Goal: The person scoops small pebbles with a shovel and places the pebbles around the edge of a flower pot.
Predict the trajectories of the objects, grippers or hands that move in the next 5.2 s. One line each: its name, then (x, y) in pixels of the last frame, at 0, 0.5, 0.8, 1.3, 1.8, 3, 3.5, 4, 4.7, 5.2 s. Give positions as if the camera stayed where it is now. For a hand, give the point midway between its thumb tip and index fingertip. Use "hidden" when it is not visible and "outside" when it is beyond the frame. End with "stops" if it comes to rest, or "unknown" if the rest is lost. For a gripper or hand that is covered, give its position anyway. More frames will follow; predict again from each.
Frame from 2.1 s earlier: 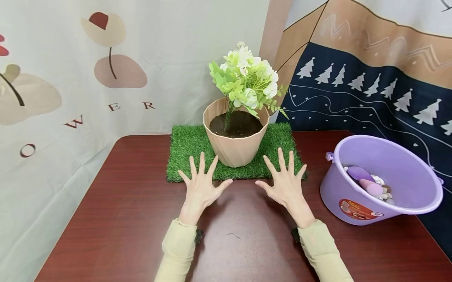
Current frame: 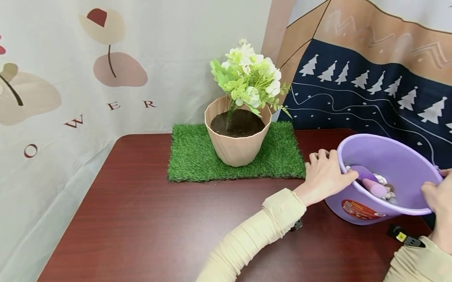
purple plastic bucket: (380, 181) (371, 181) (364, 180) (355, 180) (344, 181) (313, 185) (300, 187) (283, 188) (260, 189) (249, 190)
left hand: (341, 167) (328, 168) (323, 169) (314, 170) (303, 172) (269, 181) (255, 183) (238, 185) (212, 186) (201, 186)
right hand: (434, 180) (418, 176) (410, 173) (399, 171) (385, 169) (351, 170) (336, 171) (319, 172) (299, 174) (288, 176)

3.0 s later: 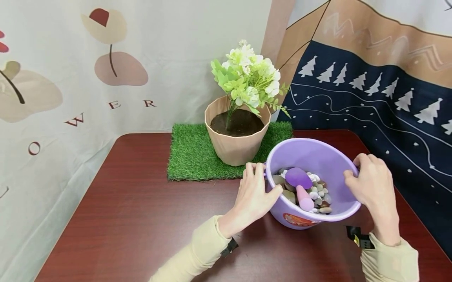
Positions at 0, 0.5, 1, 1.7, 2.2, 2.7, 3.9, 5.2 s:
purple plastic bucket: (311, 184) (298, 185) (281, 186) (259, 188) (248, 188) (243, 188) stops
purple shovel with pink handle: (300, 186) (300, 186) (300, 186) (300, 186) (300, 186) (300, 186) (244, 181) (264, 165)
left hand: (268, 180) (254, 182) (237, 183) (212, 184) (200, 184) (194, 184) (196, 173) (196, 174)
right hand: (348, 169) (334, 170) (317, 171) (297, 173) (287, 174) (281, 174) (249, 188) (267, 155)

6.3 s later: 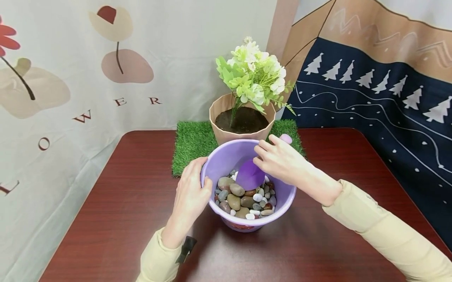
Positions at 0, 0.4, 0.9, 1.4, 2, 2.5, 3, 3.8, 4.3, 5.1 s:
purple shovel with pink handle: hidden (255, 177) (248, 179) (250, 173) (262, 163) (277, 152) (286, 136) (286, 120) (280, 115) (285, 115)
round tan pebble: hidden (231, 191) (221, 185) (220, 177) (231, 165) (245, 150) (254, 131) (257, 117) (257, 114) (239, 125)
small gray pebble: hidden (220, 197) (219, 195) (218, 187) (228, 175) (242, 160) (250, 139) (251, 124) (250, 118) (239, 131)

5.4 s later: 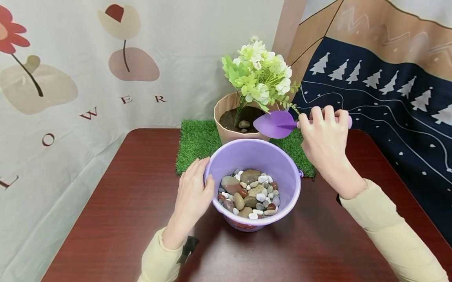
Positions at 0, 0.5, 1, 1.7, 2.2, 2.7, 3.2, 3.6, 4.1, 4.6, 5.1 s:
purple shovel with pink handle: (292, 125) (286, 145) (274, 166) (268, 172) (261, 176) (257, 179) (262, 179) stops
right hand: (304, 121) (295, 139) (281, 155) (264, 159) (255, 162) (251, 164) (255, 163) (256, 164) (256, 165) (258, 172) (262, 170)

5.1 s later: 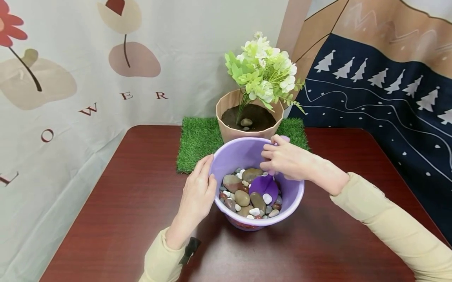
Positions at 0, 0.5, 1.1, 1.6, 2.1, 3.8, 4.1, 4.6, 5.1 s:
purple shovel with pink handle: (268, 179) (269, 177) (263, 182) (264, 180) (264, 178) (295, 118) (295, 114) (289, 110) (287, 107)
large oblong brown pebble: (258, 201) (257, 203) (250, 213) (247, 213) (241, 207) (259, 118) (259, 114) (247, 115) (247, 115)
small white pebble: (267, 198) (266, 198) (257, 206) (255, 203) (252, 197) (275, 121) (275, 116) (270, 108) (261, 106)
right hand: (265, 170) (268, 164) (261, 173) (263, 171) (265, 170) (302, 115) (300, 112) (292, 108) (293, 105)

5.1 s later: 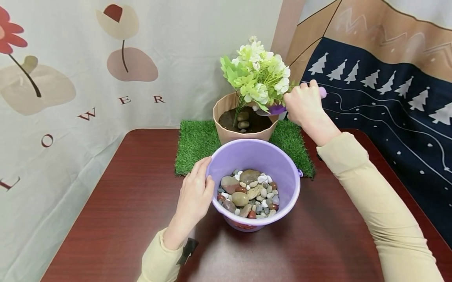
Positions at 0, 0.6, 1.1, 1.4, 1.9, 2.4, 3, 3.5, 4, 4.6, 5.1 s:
purple shovel with pink handle: (282, 109) (289, 114) (285, 140) (273, 166) (266, 178) (260, 179) (254, 174) (255, 169) (261, 162) (284, 133) (288, 120)
small white pebble: (256, 108) (261, 115) (266, 121) (266, 121) (266, 121) (266, 121) (266, 121) (266, 121) (266, 121) (266, 121) hidden
oval olive-tan pebble: (240, 200) (240, 200) (240, 200) (240, 200) (240, 200) (237, 198) (222, 184) (224, 174) (229, 164) (251, 130) (259, 117)
right hand: (287, 106) (295, 112) (295, 133) (279, 156) (265, 167) (260, 169) (254, 169) (257, 163) (265, 156) (289, 128) (295, 113)

